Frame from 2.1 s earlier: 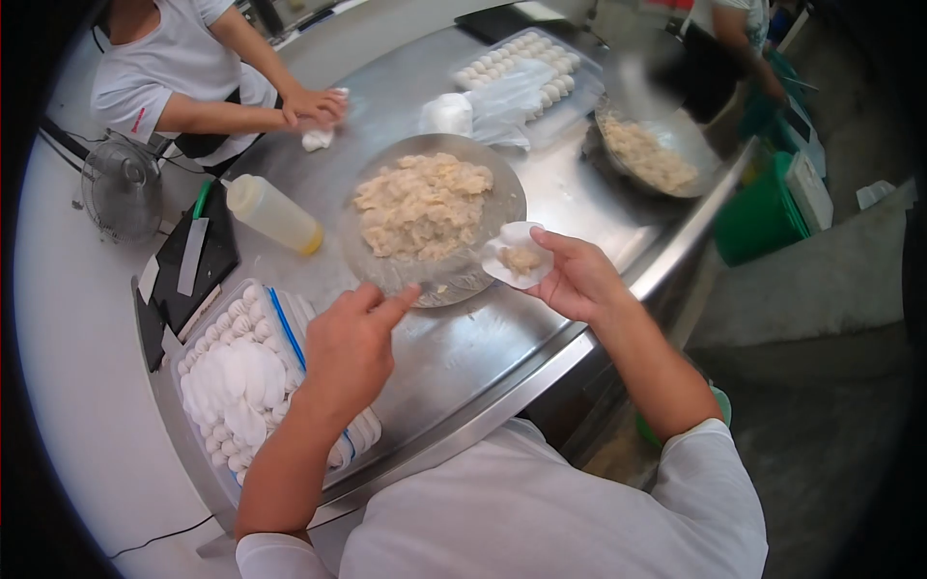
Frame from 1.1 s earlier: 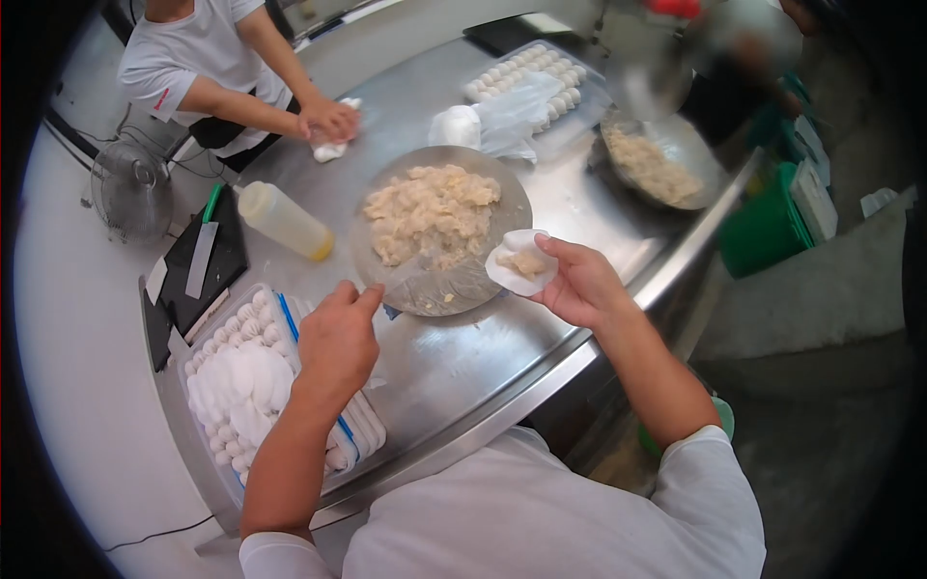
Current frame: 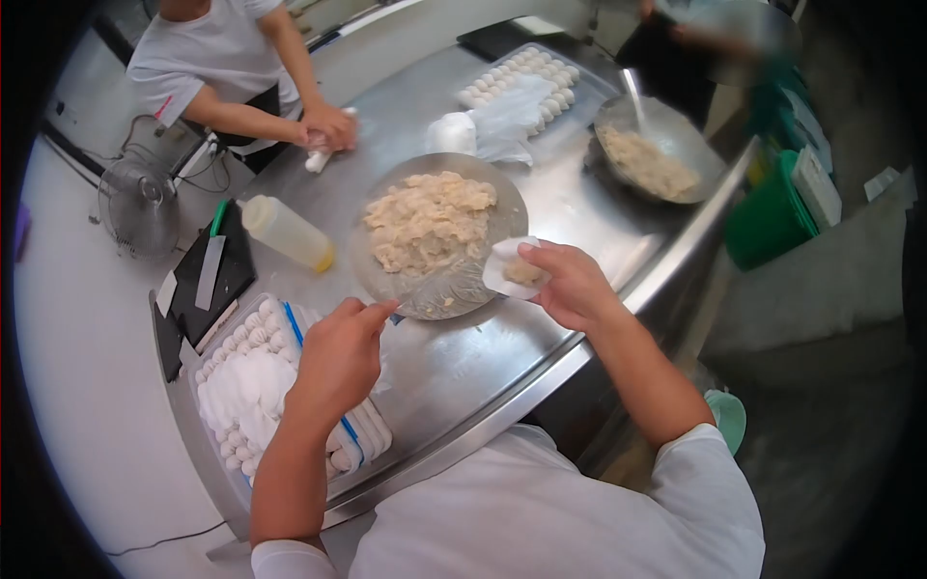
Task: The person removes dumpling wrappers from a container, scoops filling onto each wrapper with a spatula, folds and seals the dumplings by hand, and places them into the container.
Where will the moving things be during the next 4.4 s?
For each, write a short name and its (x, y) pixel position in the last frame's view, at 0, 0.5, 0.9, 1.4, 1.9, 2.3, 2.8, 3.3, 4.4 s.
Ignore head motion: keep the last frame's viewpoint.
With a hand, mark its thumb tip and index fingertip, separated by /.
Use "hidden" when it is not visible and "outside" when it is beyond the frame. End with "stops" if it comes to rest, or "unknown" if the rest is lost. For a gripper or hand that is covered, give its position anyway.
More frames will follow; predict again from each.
metal spatula: (430, 288) (403, 301) (385, 310) (385, 310) (385, 310) (385, 310) hidden hidden hidden
white dumpling wrapper with filling: (517, 269) (444, 305) (387, 382) (330, 477) (280, 560) outside outside outside (261, 565)
left hand: (376, 328)/(391, 303) (415, 297)/(432, 290) (392, 426)/(382, 360) (377, 488)/(333, 448) (307, 564)/(271, 542) outside outside outside (259, 568)/(249, 555)
right hand: (523, 245)/(507, 240) (451, 310)/(437, 277) (434, 412)/(404, 352) (383, 487)/(354, 420) (305, 559)/(292, 554) outside outside outside (266, 563)/(258, 557)

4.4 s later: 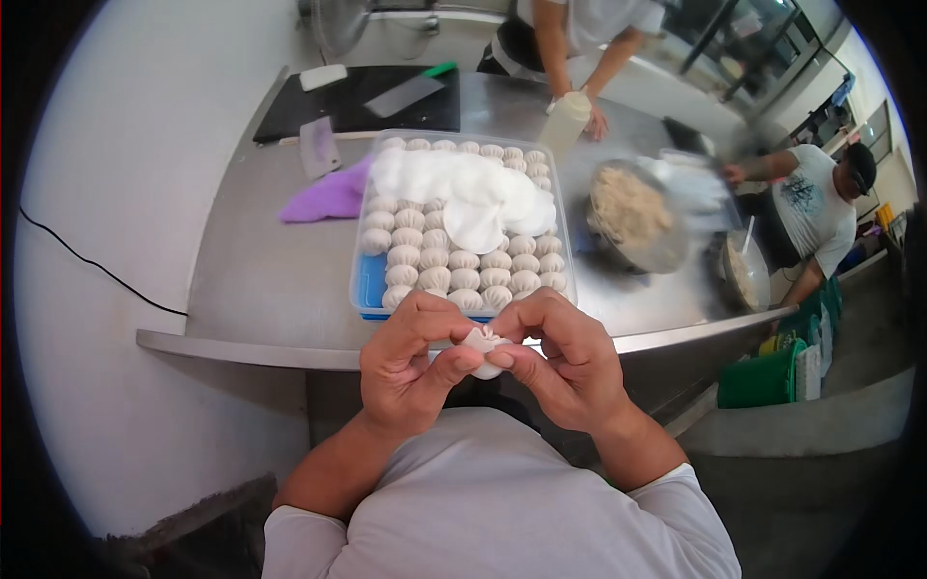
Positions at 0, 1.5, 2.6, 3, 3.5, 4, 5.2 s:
white dumpling wrapper with filling: (484, 352) (439, 238) (318, 212) (370, 254) (375, 249) (371, 247) hidden
white dumpling wrapper with filling: hidden hidden hidden hidden hidden (494, 191) (547, 202)
left hand: (477, 357)/(471, 330) (432, 246)/(442, 215) (324, 224)/(314, 193) (367, 266)/(373, 238) (371, 263)/(378, 215) (379, 229)/(374, 194) (540, 201)/(543, 186)
right hand: (498, 351)/(504, 333) (457, 234)/(469, 248) (373, 243)/(369, 176) (394, 208)/(402, 168) (513, 164)/(518, 150) (501, 194)/(492, 178) (594, 175)/(567, 176)

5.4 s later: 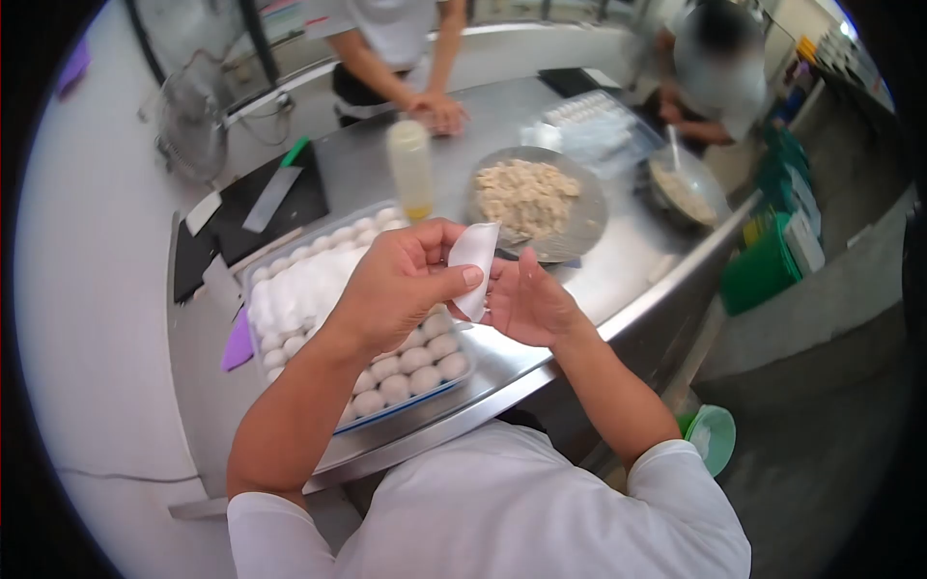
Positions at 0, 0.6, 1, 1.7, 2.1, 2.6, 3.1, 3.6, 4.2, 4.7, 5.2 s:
metal spatula: (513, 256) (530, 233) (528, 228) (521, 221) (563, 241) (535, 223) (559, 247) (568, 241) (592, 229) (592, 241) (521, 226)
white dumpling wrapper with filling: (472, 269) (615, 241) (622, 241) (615, 257) (602, 251) (604, 255) (603, 250) (605, 249) (613, 239) (606, 250) (606, 245)
left hand: (482, 275)/(484, 249) (504, 249)/(510, 237) (507, 234)/(516, 229) (496, 230)/(508, 227) (535, 261)/(548, 253) (505, 235)/(516, 230) (531, 263)/(540, 257) (543, 250)/(552, 245) (551, 241)/(569, 228) (555, 245)/(572, 236) (504, 238)/(512, 231)
right hand: (523, 241)/(455, 259) (631, 220)/(610, 224) (637, 220)/(618, 226) (620, 230)/(606, 239) (606, 223)/(589, 230) (607, 227)/(591, 235) (606, 222)/(590, 230) (610, 227)/(594, 232) (627, 218)/(604, 222) (622, 221)/(596, 228) (615, 223)/(595, 228)

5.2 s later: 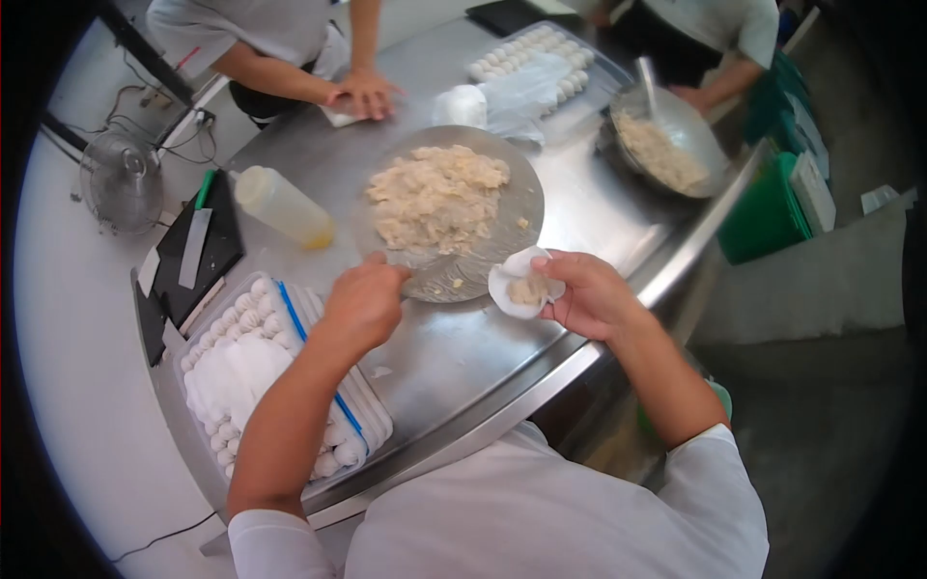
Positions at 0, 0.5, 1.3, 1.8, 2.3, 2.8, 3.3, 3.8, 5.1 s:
metal spatula: (416, 261) (379, 258) (379, 258) (379, 258) hidden hidden hidden hidden hidden
white dumpling wrapper with filling: (526, 285) (441, 313) (283, 498) (232, 540) (220, 559) (229, 562) (249, 576) (267, 563) (238, 549)
left hand: (390, 288)/(403, 271) (402, 311)/(420, 299) (313, 520)/(271, 474) (255, 556)/(228, 526) (243, 571)/(218, 552) (245, 574)/(223, 560) outside/(246, 571) (280, 570)/(250, 553) (236, 545)/(222, 535)
right hand: (536, 255)/(513, 255) (461, 342)/(447, 295) (330, 500)/(302, 434) (252, 546)/(241, 536) (230, 567)/(217, 561) (251, 569)/(232, 568) outside (288, 566)/(274, 562) (239, 546)/(224, 539)

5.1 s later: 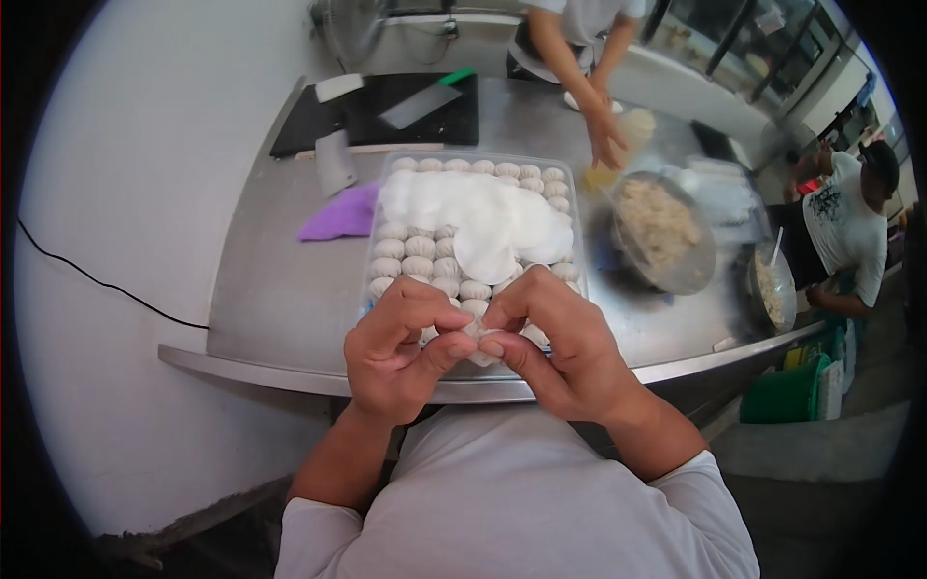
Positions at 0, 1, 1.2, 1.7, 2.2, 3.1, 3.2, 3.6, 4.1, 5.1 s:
white dumpling wrapper with filling: (479, 345) (402, 288) (400, 285) (332, 263) (337, 299) (375, 305) (378, 306) (368, 308) (366, 309) (373, 308)
left hand: (469, 341)/(460, 316) (393, 292)/(410, 260) (397, 295)/(406, 260) (330, 275)/(328, 239) (335, 310)/(333, 277) (376, 310)/(368, 246) (376, 313)/(370, 248) (346, 322)/(340, 244) (343, 318)/(332, 248) (364, 305)/(355, 217)
right hand: (493, 340)/(492, 317) (416, 282)/(432, 297) (410, 277)/(429, 293) (387, 280)/(393, 202) (386, 291)/(373, 211) (461, 200)/(481, 169) (478, 195)/(497, 165) (381, 308)/(370, 293) (376, 309)/(372, 302) (473, 238)/(458, 232)

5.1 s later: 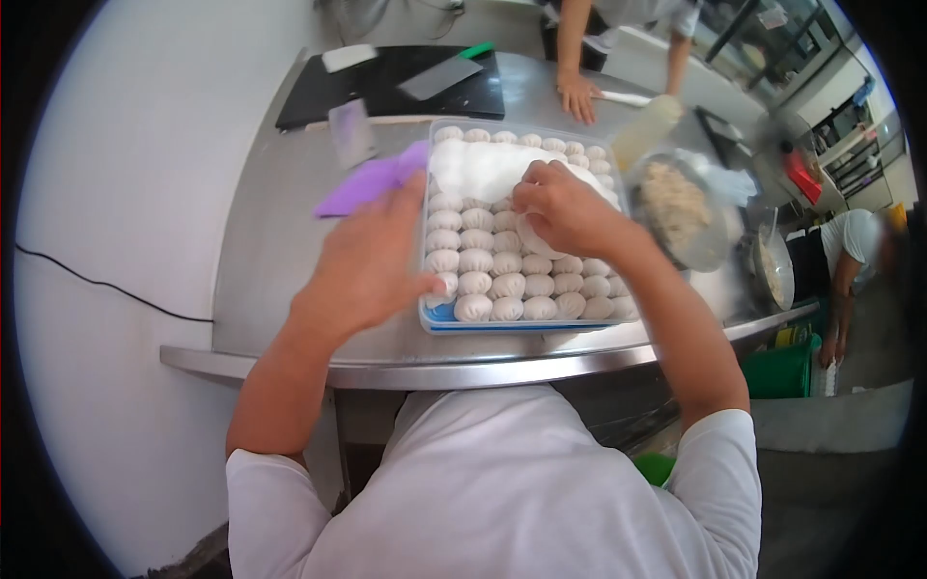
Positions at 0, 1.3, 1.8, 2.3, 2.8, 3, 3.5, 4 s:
round white dumpling wrapper: (542, 234) (583, 223) (608, 212) (594, 190) (601, 188) (580, 198) stops
left hand: (429, 284)/(419, 185) (554, 216)/(561, 199) (604, 220)/(589, 190) (590, 191)/(586, 171) (586, 185)/(586, 176) (572, 192)/(577, 183) (582, 209)/(585, 198) (580, 208)/(585, 198)
right hand: (537, 212)/(521, 205) (607, 183)/(593, 177) (626, 187)/(617, 184) (633, 176)/(612, 167) (626, 178)/(610, 166) (601, 196)/(604, 187) (598, 203)/(598, 202) (598, 205)/(594, 201)

